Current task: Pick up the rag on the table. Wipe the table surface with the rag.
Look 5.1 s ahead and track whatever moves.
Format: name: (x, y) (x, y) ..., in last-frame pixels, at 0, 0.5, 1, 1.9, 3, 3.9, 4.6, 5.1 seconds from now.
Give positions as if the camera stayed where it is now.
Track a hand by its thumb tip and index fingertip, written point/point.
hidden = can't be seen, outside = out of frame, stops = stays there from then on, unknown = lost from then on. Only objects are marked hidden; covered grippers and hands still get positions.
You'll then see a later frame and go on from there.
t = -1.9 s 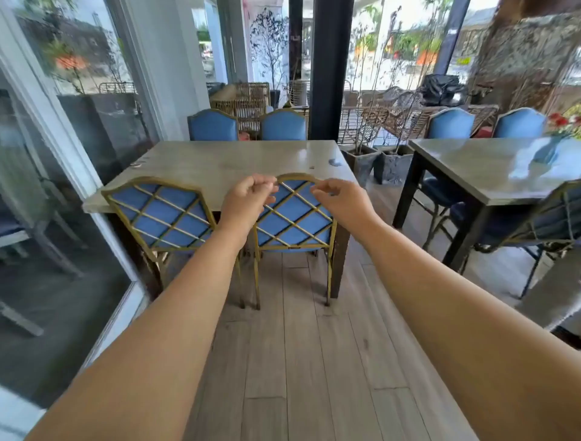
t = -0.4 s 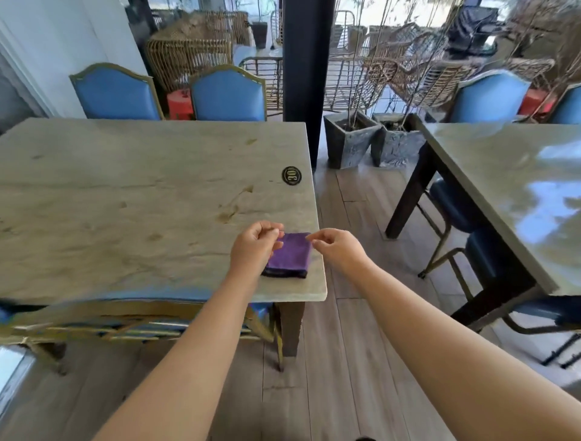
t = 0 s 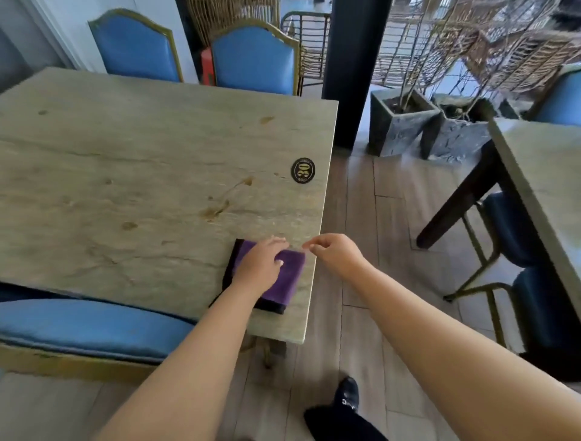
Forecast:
purple rag with black trim: (266, 275) (274, 271) (312, 190) (306, 111) (278, 116) (239, 131) (293, 142) (310, 144)
left hand: (278, 261)/(287, 244) (290, 262)/(287, 251) (305, 174)/(298, 170) (289, 111)/(283, 107) (262, 133)/(243, 132) (258, 126)/(238, 134) (259, 130)/(244, 137) (286, 132)/(268, 138)
right hand: (314, 245)/(303, 246) (305, 238)/(302, 234) (327, 194)/(328, 194) (306, 94)/(307, 93) (271, 116)/(258, 107) (237, 132)/(219, 127) (298, 146)/(278, 144) (313, 149)/(292, 143)

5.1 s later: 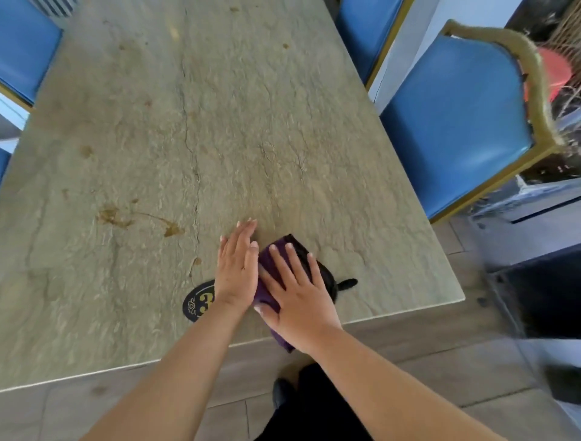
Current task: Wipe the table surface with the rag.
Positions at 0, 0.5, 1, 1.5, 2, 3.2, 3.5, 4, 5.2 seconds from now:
purple rag with black trim: (291, 287) (382, 283) (383, 236) (359, 155) (297, 125) (368, 179) (399, 259) (392, 225) (389, 212)
left hand: (252, 242)/(255, 220) (331, 254)/(322, 224) (328, 239)/(317, 213) (298, 190)/(280, 167) (284, 193)/(251, 181) (319, 208)/(305, 187) (339, 226)/(328, 204) (337, 225)/(327, 202) (416, 210)/(387, 187)
right hand: (260, 301)/(260, 261) (352, 276)/(372, 244) (353, 229)/(371, 201) (332, 151)/(343, 130) (276, 126)/(276, 107) (344, 180)/(349, 155) (376, 278)/(368, 240) (372, 231)/(369, 199) (409, 166)/(384, 166)

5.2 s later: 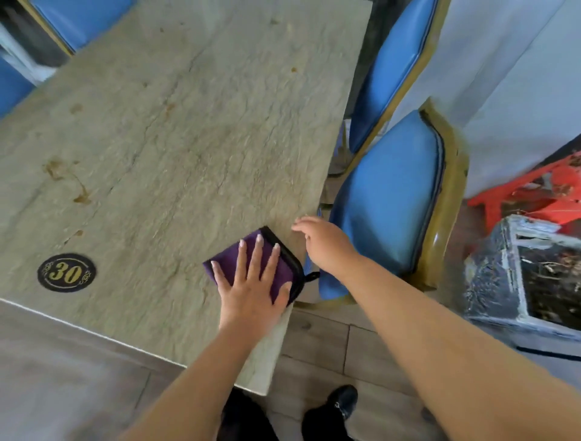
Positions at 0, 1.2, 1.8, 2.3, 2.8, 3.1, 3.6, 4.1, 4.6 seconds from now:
purple rag with black trim: (256, 270) (292, 207) (298, 165) (247, 121) (218, 127) (261, 111) (264, 111) (302, 132) (328, 105)
left hand: (285, 281)/(273, 246) (321, 211)/(307, 187) (321, 161)/(305, 144) (262, 108)/(239, 103) (227, 107)/(201, 109) (277, 104)/(259, 92) (262, 147)/(234, 146) (258, 138)/(232, 143) (275, 138)/(244, 137)
right hand: (313, 234)/(292, 223) (313, 148)/(300, 141) (293, 121)/(277, 122) (280, 99)/(267, 89) (288, 100)/(266, 84) (287, 96)/(269, 81) (257, 123)/(241, 109) (310, 148)/(285, 140) (328, 119)/(307, 107)

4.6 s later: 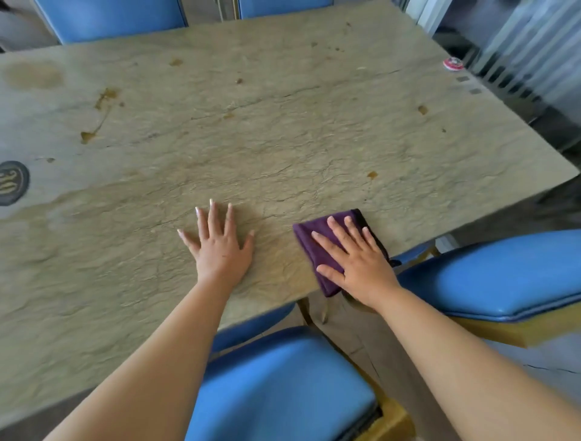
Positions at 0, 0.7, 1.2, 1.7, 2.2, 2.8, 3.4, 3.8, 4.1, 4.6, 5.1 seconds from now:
purple rag with black trim: (340, 250) (352, 166) (309, 135) (316, 144) (345, 165) (383, 183) (413, 150) (363, 146) (379, 126) (433, 158) (445, 173)
left hand: (252, 229)/(228, 202) (300, 202)/(273, 175) (288, 201)/(257, 179) (284, 200)/(255, 179) (282, 192)/(254, 179) (305, 201)/(283, 180) (364, 177)/(343, 159) (367, 176)/(333, 161) (367, 174)/(336, 159) (378, 178)/(361, 159) (467, 174)/(448, 149)
right hand: (322, 265)/(320, 229) (321, 172)/(332, 145) (284, 143)/(285, 122) (294, 153)/(290, 131) (326, 177)/(321, 153) (363, 194)/(357, 167) (394, 161)/(388, 136) (358, 162)/(337, 144) (358, 135)/(356, 113) (418, 170)/(409, 144) (478, 143)/(469, 130)

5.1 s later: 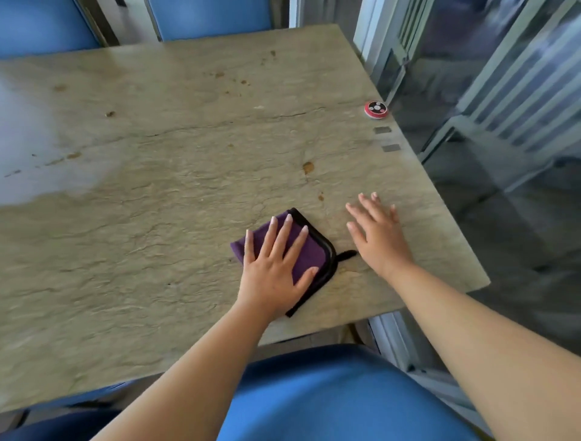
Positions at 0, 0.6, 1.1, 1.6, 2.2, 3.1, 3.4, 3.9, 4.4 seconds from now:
purple rag with black trim: (286, 260) (316, 196) (334, 180) (368, 178) (386, 210) (338, 271) (313, 304) (315, 240) (261, 255)
left hand: (312, 267)/(302, 228) (341, 206)/(338, 175) (366, 185)/(350, 157) (399, 187)/(393, 159) (417, 221)/(413, 190) (364, 292)/(366, 254) (315, 296)/(322, 257) (226, 258)/(219, 226) (167, 253)/(161, 228)
right hand: (352, 222)/(350, 202) (374, 200)/(374, 178) (406, 205)/(404, 184) (453, 226)/(450, 193) (476, 262)/(483, 241) (408, 262)/(417, 235) (339, 260)/(342, 238) (285, 227)/(297, 197) (238, 255)/(246, 234)

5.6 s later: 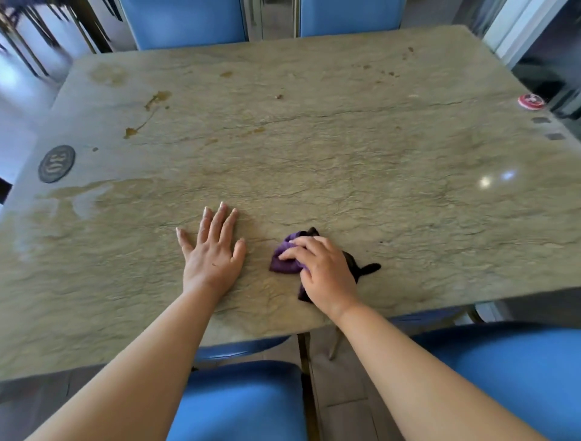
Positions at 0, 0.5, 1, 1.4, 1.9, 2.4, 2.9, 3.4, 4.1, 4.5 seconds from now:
purple rag with black trim: (313, 264) (325, 302) (266, 248) (277, 240) (216, 239) (171, 277) (153, 230) (126, 178) (129, 195) (127, 187)
left hand: (239, 237)/(232, 209) (249, 250)/(234, 219) (211, 240)/(218, 212) (136, 248)/(147, 223) (113, 251)/(135, 219) (78, 229)/(95, 201) (75, 222)/(97, 198) (72, 201)/(89, 174) (114, 221)/(147, 207) (109, 214)/(136, 206)
right hand: (307, 266)/(283, 257) (318, 304)/(300, 285) (248, 245)/(247, 217) (255, 232)/(269, 206) (197, 236)/(204, 216) (157, 269)/(168, 250) (132, 220)/(153, 203) (105, 167)/(117, 157) (118, 253)/(142, 238) (115, 250)/(140, 235)

